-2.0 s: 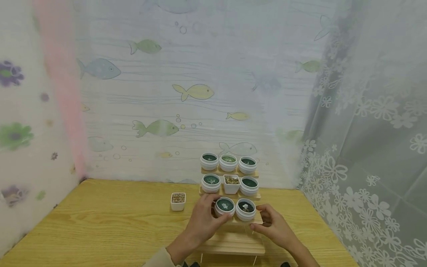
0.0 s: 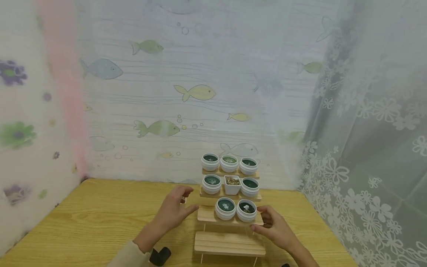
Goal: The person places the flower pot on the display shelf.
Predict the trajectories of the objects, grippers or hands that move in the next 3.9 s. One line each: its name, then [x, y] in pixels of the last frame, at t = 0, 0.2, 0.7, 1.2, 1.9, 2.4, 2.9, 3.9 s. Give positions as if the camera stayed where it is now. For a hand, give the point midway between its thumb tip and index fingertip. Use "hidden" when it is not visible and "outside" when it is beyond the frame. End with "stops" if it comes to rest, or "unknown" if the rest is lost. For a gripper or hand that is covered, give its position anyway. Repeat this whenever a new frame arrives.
left hand: [195, 199] [191, 199] [183, 198] [181, 197] [180, 197] [179, 198] [179, 200] [184, 199]

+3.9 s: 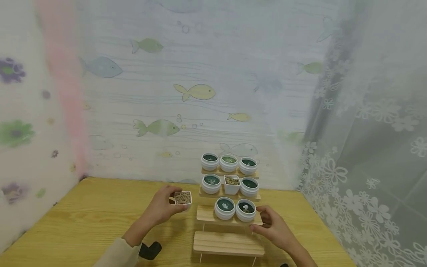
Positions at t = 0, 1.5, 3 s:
square white pot with pebbles: [183, 200] [203, 204] [206, 204]
left hand: [184, 199] [204, 203] [206, 202]

